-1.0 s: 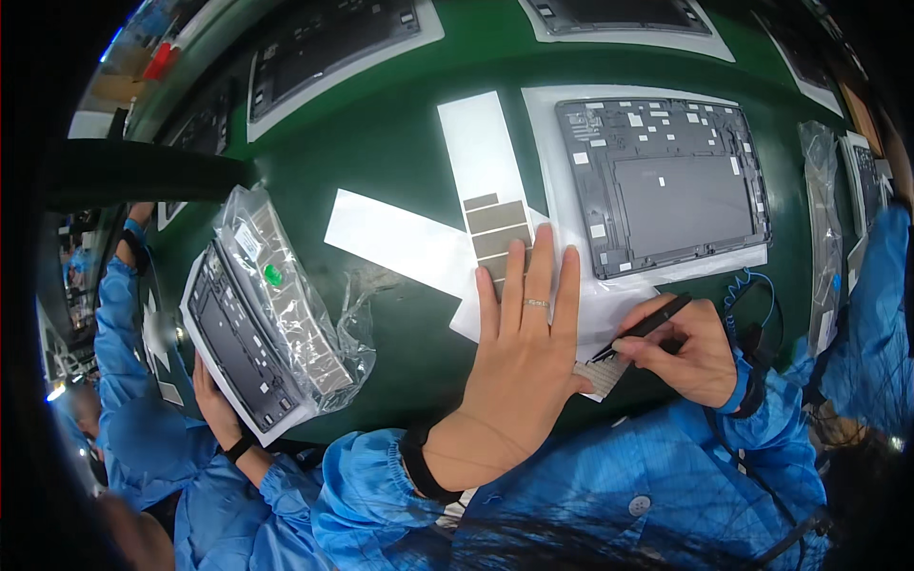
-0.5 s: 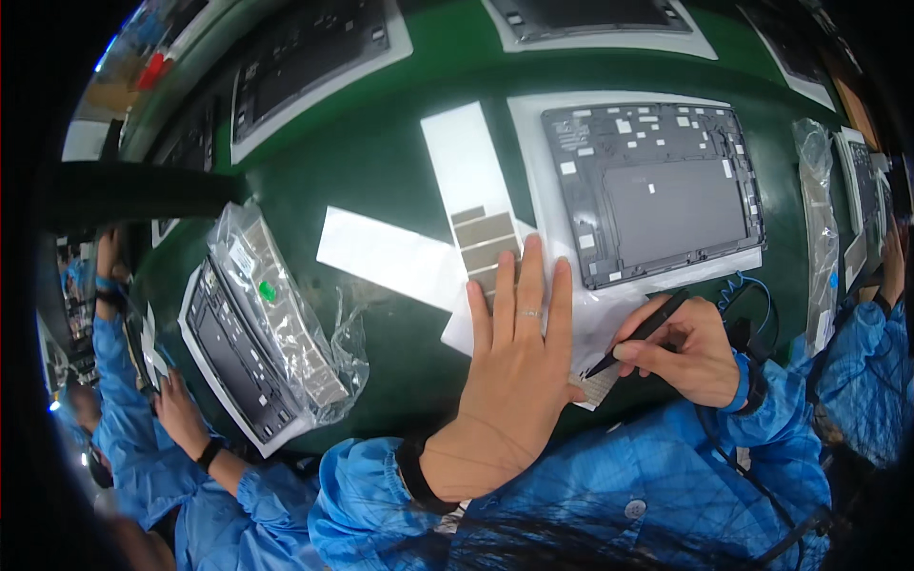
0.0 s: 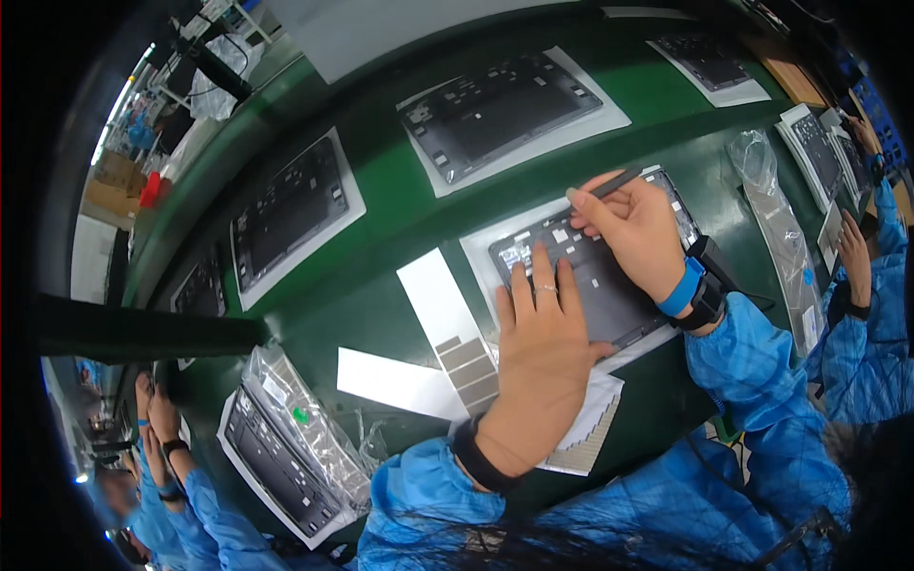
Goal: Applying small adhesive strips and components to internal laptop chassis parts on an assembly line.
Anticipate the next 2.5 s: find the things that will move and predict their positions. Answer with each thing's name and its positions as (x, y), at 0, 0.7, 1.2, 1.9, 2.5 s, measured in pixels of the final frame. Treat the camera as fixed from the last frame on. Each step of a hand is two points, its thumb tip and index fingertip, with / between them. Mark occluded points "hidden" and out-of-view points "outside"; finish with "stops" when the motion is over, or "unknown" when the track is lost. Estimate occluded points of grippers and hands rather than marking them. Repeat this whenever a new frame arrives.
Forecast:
black tweezers: (603, 190) (601, 200) (602, 201) (620, 126) (447, 274)
left hand: (606, 341)/(561, 260) (610, 335)/(560, 264) (609, 310)/(566, 240) (608, 275)/(570, 219) (478, 369)/(422, 257)
right hand: (573, 196)/(578, 195) (576, 205)/(580, 204) (576, 207)/(581, 205) (606, 122)/(595, 109) (450, 298)/(449, 277)

